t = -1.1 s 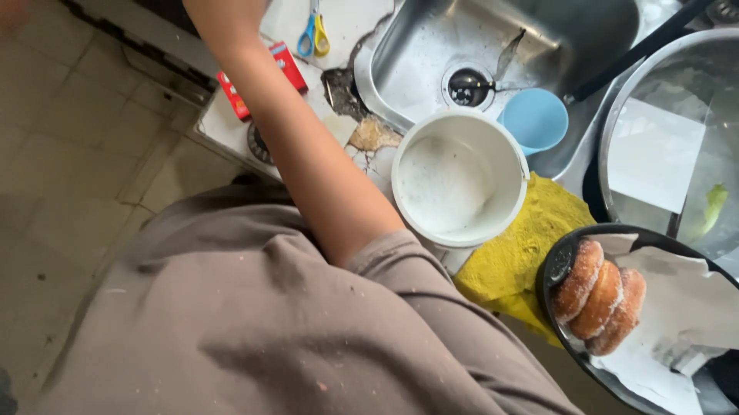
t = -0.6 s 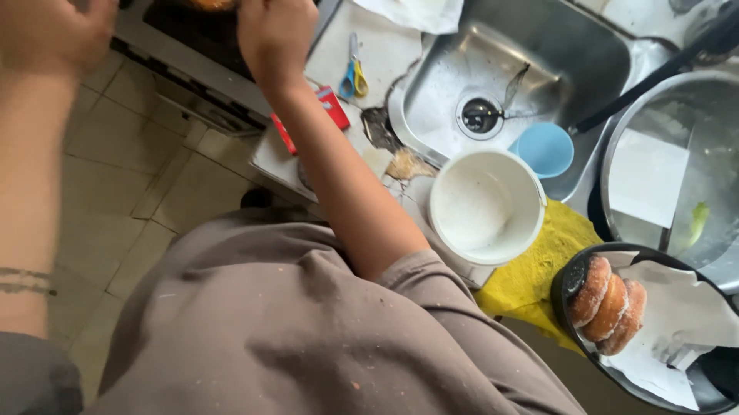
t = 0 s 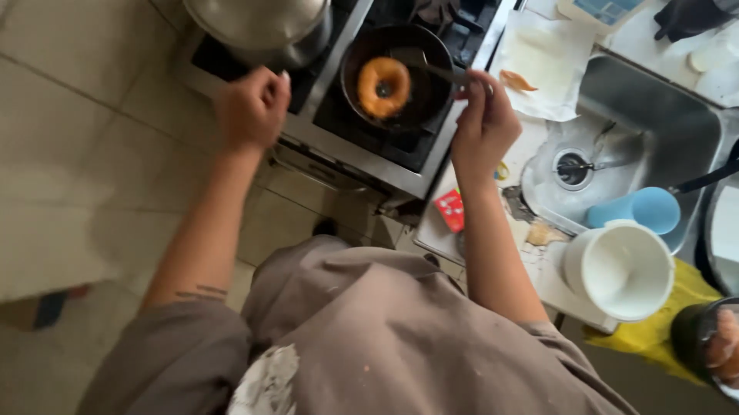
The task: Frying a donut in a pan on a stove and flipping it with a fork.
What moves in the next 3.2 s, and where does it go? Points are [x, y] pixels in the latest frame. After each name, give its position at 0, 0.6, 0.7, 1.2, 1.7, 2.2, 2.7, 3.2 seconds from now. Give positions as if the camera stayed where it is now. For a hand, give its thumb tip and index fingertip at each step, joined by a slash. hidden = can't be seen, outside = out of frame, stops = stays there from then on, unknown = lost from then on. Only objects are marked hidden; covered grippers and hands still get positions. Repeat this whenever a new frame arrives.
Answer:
golden fried ring donut: [383, 86] [383, 86] [383, 86] [437, 43] [442, 15] [474, 20] outside outside
metal fork: [436, 70] [466, 79] [470, 74] [478, 76] [490, 61] [497, 51] [591, 34] [642, 40]
left hand: [288, 78]/[277, 94] [291, 88]/[286, 93] [287, 74]/[283, 78] outside outside outside outside outside
right hand: [476, 85]/[469, 73] [490, 85]/[490, 78] [493, 79]/[494, 72] [512, 84]/[504, 78] [529, 83]/[522, 76] [545, 84]/[538, 76] [632, 67]/[622, 58] [666, 61]/[659, 53]

